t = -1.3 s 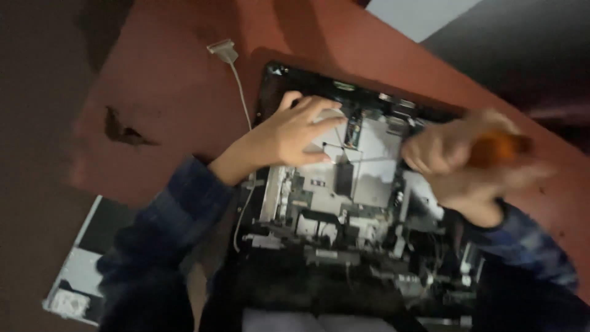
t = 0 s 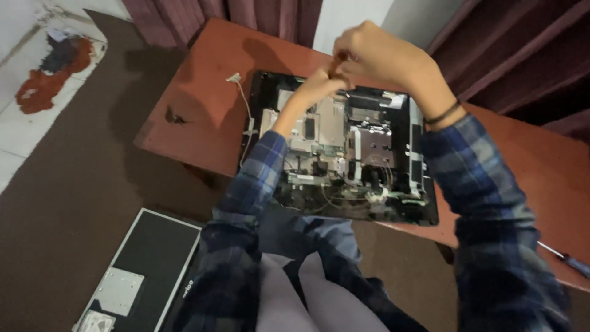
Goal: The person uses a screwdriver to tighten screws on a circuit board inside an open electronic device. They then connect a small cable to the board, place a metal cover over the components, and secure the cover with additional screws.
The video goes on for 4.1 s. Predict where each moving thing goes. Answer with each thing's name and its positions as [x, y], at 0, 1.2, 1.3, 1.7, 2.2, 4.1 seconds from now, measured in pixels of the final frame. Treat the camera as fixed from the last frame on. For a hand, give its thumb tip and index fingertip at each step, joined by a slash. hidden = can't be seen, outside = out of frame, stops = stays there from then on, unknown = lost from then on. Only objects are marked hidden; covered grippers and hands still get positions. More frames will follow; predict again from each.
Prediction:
orange-handled screwdriver: [336, 66] [331, 62] [334, 62] [344, 61] [332, 55] [509, 201]
left hand: [352, 84]/[352, 79] [355, 78]/[348, 78] [347, 81]/[345, 79] [360, 84]/[366, 73] [352, 69]/[350, 72] [218, 156]/[212, 147]
right hand: [343, 65]/[344, 65] [336, 78]/[337, 62] [339, 62]/[333, 59] [338, 66]/[351, 52] [330, 57]/[348, 52] [505, 219]/[502, 200]

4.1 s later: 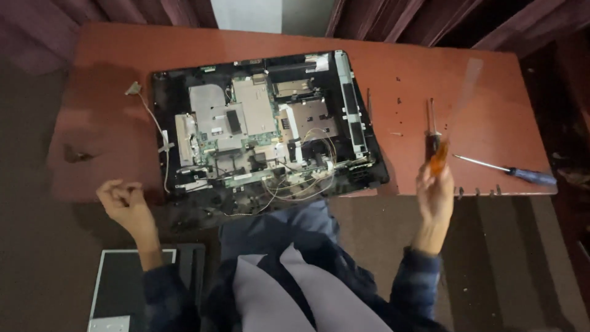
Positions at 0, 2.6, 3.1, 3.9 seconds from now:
orange-handled screwdriver: [443, 148] hidden [398, 164] [401, 162]
silver metal optical drive: [111, 325] [115, 326] [28, 289] [311, 184]
left hand: [136, 189]/[121, 184] [130, 323]/[121, 331] [85, 292]/[48, 300] [311, 231]/[297, 198]

